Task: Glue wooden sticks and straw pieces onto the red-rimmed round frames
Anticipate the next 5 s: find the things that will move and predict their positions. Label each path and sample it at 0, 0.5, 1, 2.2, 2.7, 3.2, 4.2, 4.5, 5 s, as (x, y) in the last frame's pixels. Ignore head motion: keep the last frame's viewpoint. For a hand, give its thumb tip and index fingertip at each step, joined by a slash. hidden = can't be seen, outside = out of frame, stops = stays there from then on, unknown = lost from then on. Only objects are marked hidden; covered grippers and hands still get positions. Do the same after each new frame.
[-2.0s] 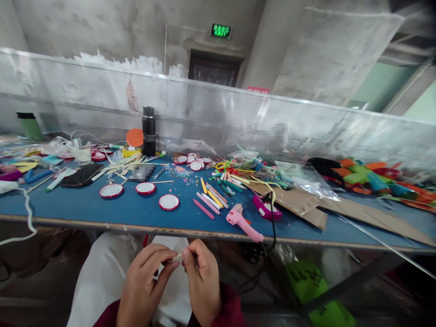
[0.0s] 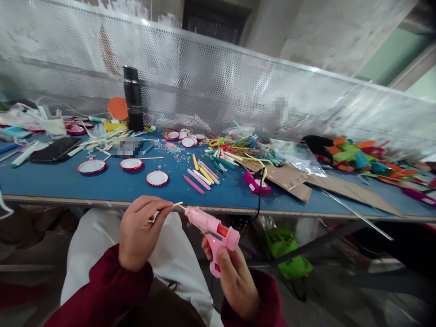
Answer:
right hand: (220, 245)/(204, 244) (222, 244)/(208, 250) (221, 243)/(210, 254) (221, 242)/(212, 255) (222, 245)/(207, 250) stops

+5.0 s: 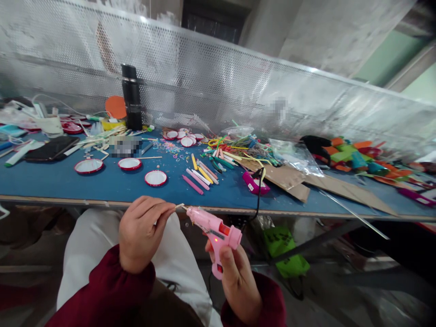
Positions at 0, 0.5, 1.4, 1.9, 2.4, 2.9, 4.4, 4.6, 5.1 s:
pink hot glue gun: (216, 230) (216, 231) (215, 230) (236, 217) (228, 187) (231, 189) stops
short pale stick: (179, 206) (179, 206) (179, 205) (176, 204) (171, 200) (177, 207) (183, 193) (179, 198) (173, 202)
red-rimmed round frame: (156, 178) (156, 178) (156, 178) (156, 178) (156, 178) (156, 178) (164, 241) stops
left hand: (171, 208)/(175, 207) (171, 207)/(176, 207) (170, 207)/(174, 207) (168, 206)/(172, 205) (163, 201)/(166, 202) (169, 206)/(171, 207) (165, 218)/(165, 224) (170, 219)/(163, 214) (174, 215)/(170, 216)
right hand: (223, 245)/(207, 249) (223, 244)/(208, 250) (223, 242)/(207, 250) (240, 227)/(224, 225) (233, 194)/(235, 183) (187, 206)/(185, 205) (191, 194)/(189, 198) (188, 199)/(186, 204) (183, 203)/(180, 208)

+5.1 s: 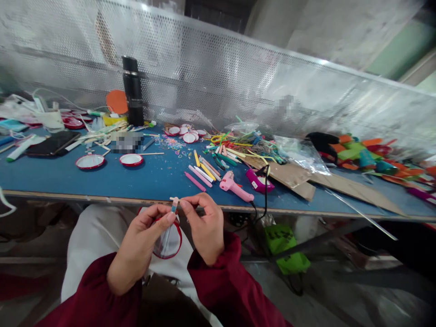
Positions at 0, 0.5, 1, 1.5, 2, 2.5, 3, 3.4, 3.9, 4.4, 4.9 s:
short pale stick: (175, 199) (175, 199) (175, 200) (175, 199) (175, 198) (168, 196) (163, 197) stops
red-rimmed round frame: (167, 238) (167, 237) (168, 235) (169, 233) (170, 232) (165, 226) (163, 233) (163, 234) stops
left hand: (176, 213)/(172, 213) (178, 213)/(174, 201) (177, 212)/(173, 200) (177, 211)/(174, 199) (177, 210)/(173, 199) (171, 208)/(166, 196) (152, 194)/(164, 198) (159, 197)/(165, 198) (157, 199)/(165, 199) stops
right hand: (185, 200)/(182, 206) (184, 201)/(182, 206) (184, 201)/(182, 207) (184, 201)/(181, 205) (187, 200)/(181, 202) (177, 220)/(178, 230) (175, 221)/(177, 231) (174, 222)/(178, 234) stops

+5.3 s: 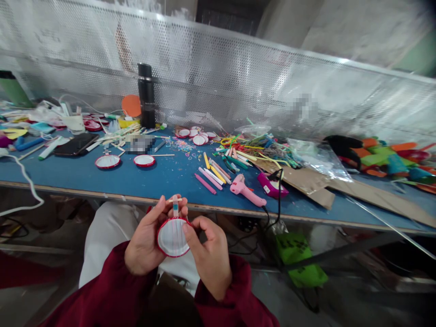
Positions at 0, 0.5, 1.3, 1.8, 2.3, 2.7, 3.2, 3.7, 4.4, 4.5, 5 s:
short pale stick: (176, 199) (190, 173) hidden hidden hidden hidden hidden hidden hidden hidden hidden
red-rimmed round frame: (175, 237) (185, 206) (174, 160) (176, 162) (176, 162) (177, 164) (177, 164) (178, 165) stops
left hand: (167, 198)/(177, 198) (170, 203)/(174, 207) (168, 161)/(165, 162) (171, 162)/(168, 163) (171, 162)/(168, 164) (171, 163)/(169, 166) stops
right hand: (186, 224)/(189, 237) (197, 196)/(199, 212) (196, 192)/(193, 193) (191, 200)/(189, 201) (192, 200)/(190, 202) (191, 200)/(189, 202) (191, 200)/(190, 202) (201, 187)/(194, 189) (188, 141)/(186, 146) (187, 142)/(186, 147) (185, 143)/(186, 148)

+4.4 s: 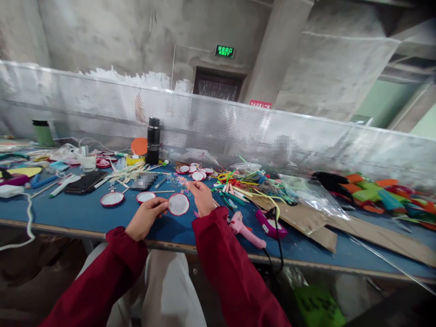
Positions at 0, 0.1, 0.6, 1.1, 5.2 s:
red-rimmed round frame: (178, 204) (179, 205) (179, 204) (179, 206) (198, 174)
left hand: (172, 203)/(170, 205) (172, 203)/(170, 205) (172, 203)/(170, 206) (172, 203)/(171, 206) (148, 205)/(149, 196)

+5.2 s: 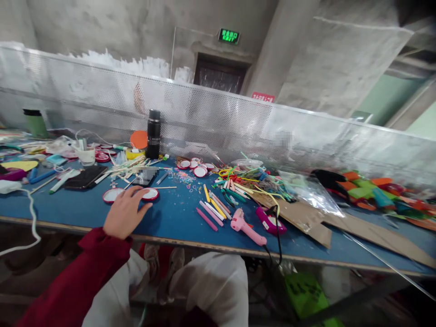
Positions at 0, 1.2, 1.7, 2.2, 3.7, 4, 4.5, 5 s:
red-rimmed round frame: (150, 193) (150, 193) (150, 193) hidden (184, 182) (186, 181) (182, 194) (177, 197)
left hand: (152, 203)/(153, 194) (141, 174)/(146, 168) (139, 164)/(141, 157) (178, 204)/(181, 190) (190, 192)/(187, 172) (186, 190)/(185, 172) (177, 183)/(176, 185) (171, 186)/(170, 189)

